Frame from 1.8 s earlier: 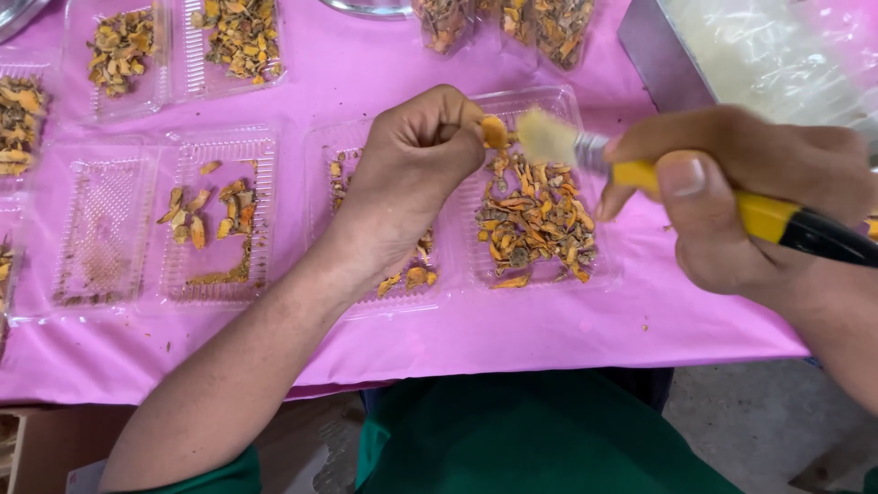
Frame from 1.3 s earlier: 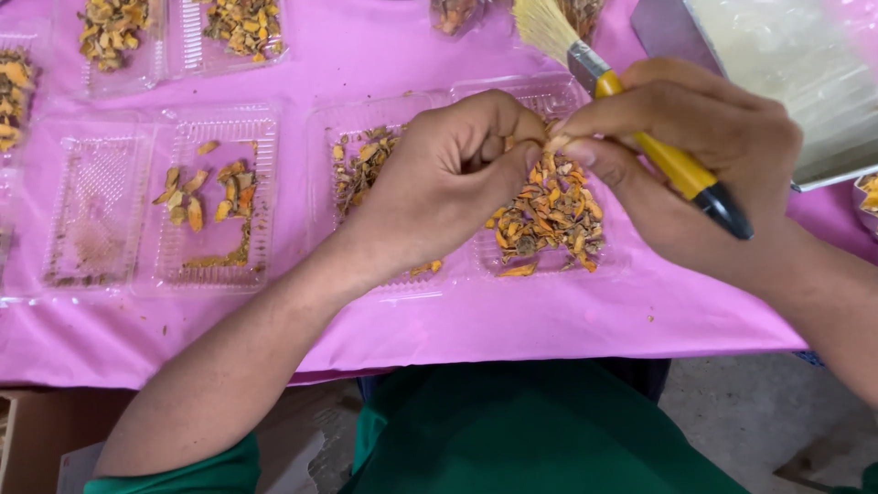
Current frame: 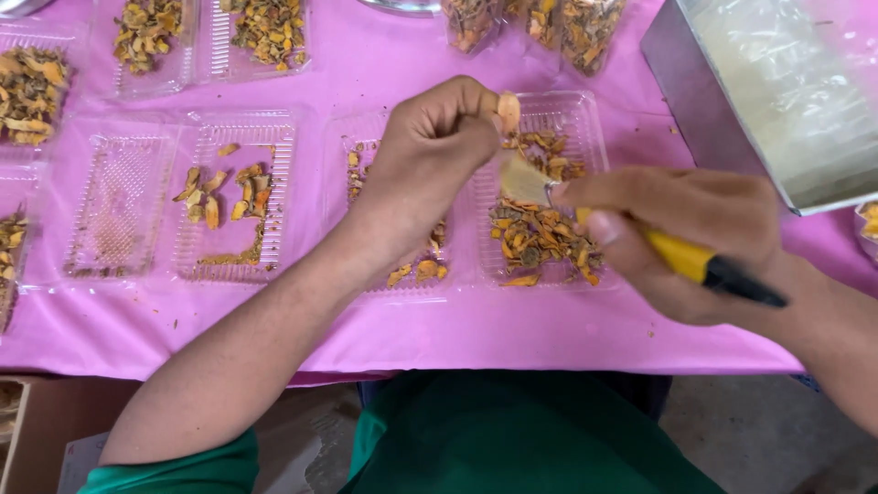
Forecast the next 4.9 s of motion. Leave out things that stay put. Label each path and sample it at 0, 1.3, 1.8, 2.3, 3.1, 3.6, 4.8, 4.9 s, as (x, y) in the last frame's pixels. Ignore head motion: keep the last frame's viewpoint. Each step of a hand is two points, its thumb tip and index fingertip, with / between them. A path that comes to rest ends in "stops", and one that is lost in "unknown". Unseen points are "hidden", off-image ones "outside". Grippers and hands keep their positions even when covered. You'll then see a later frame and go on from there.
yellow-handled paintbrush: (604, 224) (562, 182) (544, 190) (568, 177) (576, 162) (593, 154) (631, 205) (615, 226)
dried turmeric slice: hidden hidden hidden hidden hidden (528, 194) (500, 155) (498, 152)
left hand: (497, 137)/(505, 142) (380, 149)/(369, 150) (504, 105)/(510, 116) (480, 135)/(478, 142) (478, 147)/(485, 159) (493, 163)/(494, 172) (502, 154)/(485, 173) (499, 156)/(493, 174)
right hand: (608, 208)/(576, 196) (624, 260)/(545, 255) (611, 247)/(546, 260) (533, 264)/(530, 239) (531, 213)/(539, 210) (537, 193)/(540, 197) (651, 180)/(597, 217) (639, 220)/(596, 201)

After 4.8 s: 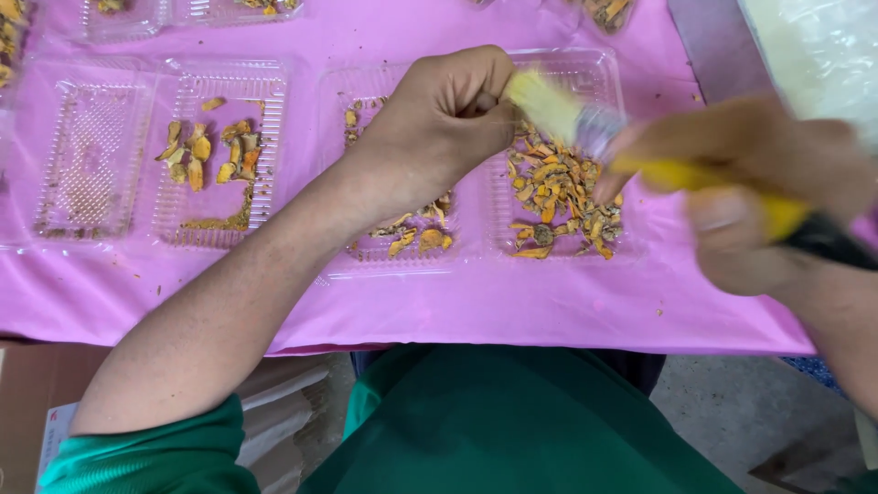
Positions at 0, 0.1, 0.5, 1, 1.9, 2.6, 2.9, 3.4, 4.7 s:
yellow-handled paintbrush: (658, 169) (642, 190) (672, 99) (628, 100) (637, 174) (668, 71) (661, 73) (612, 146) (647, 141)
dried turmeric slice: (522, 104) (520, 99) (533, 108) (557, 110) (521, 91) (348, 112) (291, 118) (212, 128) (212, 128)
left hand: (518, 109)/(500, 129) (514, 111)/(508, 131) (527, 110)/(496, 132) (547, 117)/(537, 139) (506, 111)/(486, 121) (401, 54)/(400, 65) (184, 104)/(178, 87) (457, 125)/(441, 135) (535, 127)/(524, 139)
right hand: (683, 141)/(619, 182) (673, 183)/(622, 163) (664, 103)/(635, 122) (566, 113)/(574, 105) (650, 170)/(616, 143) (651, 74)/(616, 80) (636, 152)/(592, 138) (589, 232)/(589, 230) (577, 168)/(629, 166)

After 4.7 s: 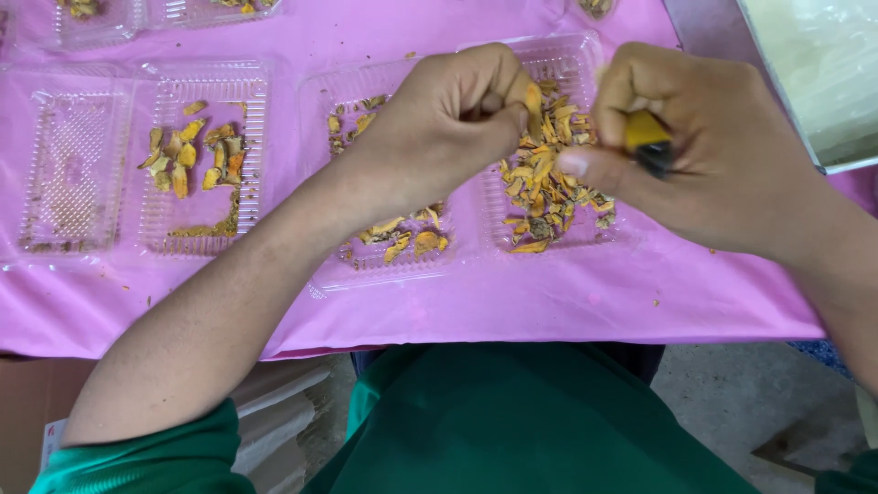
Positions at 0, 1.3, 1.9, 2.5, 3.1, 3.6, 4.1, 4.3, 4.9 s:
yellow-handled paintbrush: (639, 126) (651, 157) (656, 175) (622, 101) (620, 98) (687, 146) (666, 165) (617, 199) (637, 82)
long dried turmeric slice: (534, 102) (505, 78) (500, 79) (535, 124) (537, 108) (505, 107) (474, 73) (483, 74) (358, 107)
left hand: (523, 116)/(511, 129) (508, 98)/(494, 116) (498, 98)/(474, 113) (525, 121)/(530, 134) (536, 123)/(539, 136) (522, 100)/(476, 122) (486, 85)/(446, 108) (494, 76)/(449, 107) (210, 141)/(208, 123)
right hand: (568, 157)/(622, 153) (677, 143)/(630, 140) (679, 156)/(671, 179) (565, 126)/(576, 136) (560, 131)/(574, 136) (697, 195)/(670, 85) (645, 142)/(636, 194) (596, 154)/(583, 221) (580, 156)/(555, 145)

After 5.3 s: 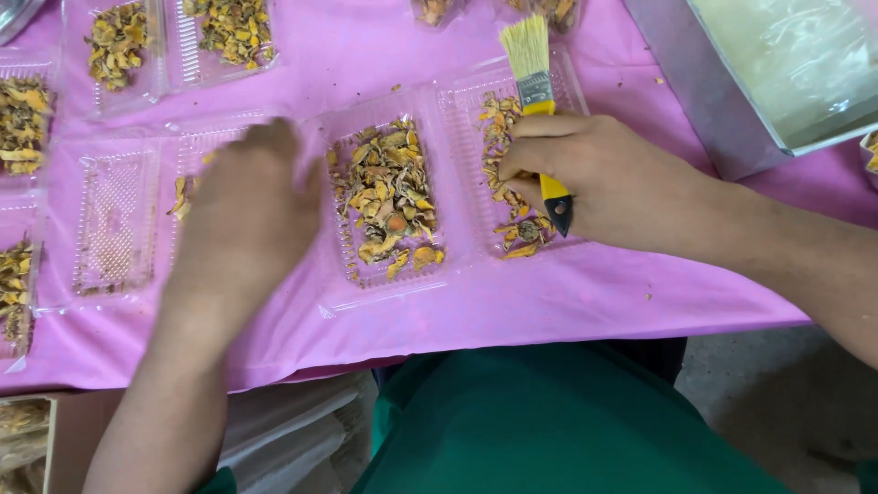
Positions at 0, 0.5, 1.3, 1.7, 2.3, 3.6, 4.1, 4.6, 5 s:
yellow-handled paintbrush: (540, 118) (619, 82) (586, 123) (601, 91) (564, 115) (662, 125) (596, 173) (558, 107) (553, 106)
long dried turmeric slice: (282, 162) (223, 185) stops
small dried turmeric slice: hidden (543, 116) (513, 134) (478, 126) hidden (478, 121) (455, 100) (484, 105) (502, 130)
left hand: (316, 164)/(287, 172) (530, 118)/(523, 138) (505, 150)/(488, 156) (464, 133)/(457, 139) (500, 174)/(495, 192) (475, 116)/(455, 136) (452, 121)/(451, 129) (471, 120)/(466, 135) (492, 133)/(496, 153)
right hand: (518, 186)/(516, 191) (542, 118)/(549, 112) (529, 134)/(526, 131) (584, 105)/(558, 83) (583, 177)/(520, 155) (685, 113)/(630, 117) (604, 155)/(571, 143) (523, 147)/(512, 118) (516, 137)/(514, 136)

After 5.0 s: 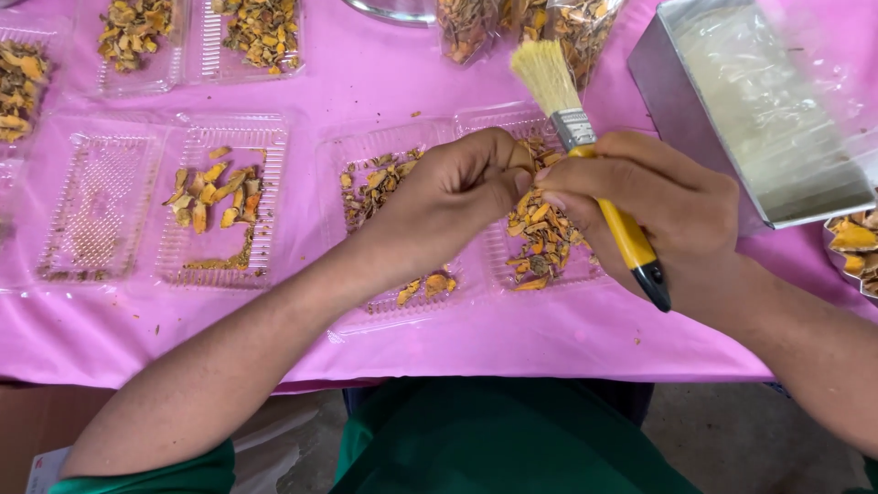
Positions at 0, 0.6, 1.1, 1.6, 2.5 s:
yellow-handled paintbrush: (587, 163) (660, 172) (623, 233) (563, 168) (633, 145)
small dried turmeric slice: (536, 177) (519, 166) (503, 144) (177, 157) hidden
left hand: (526, 178)/(528, 196) (506, 193)/(486, 196) (489, 157)/(481, 170) (172, 173)/(168, 181) (561, 167)/(558, 182)
right hand: (549, 185)/(548, 184) (634, 161)/(631, 194) (600, 209)/(576, 202) (603, 224)/(518, 197) (581, 170)/(580, 157)

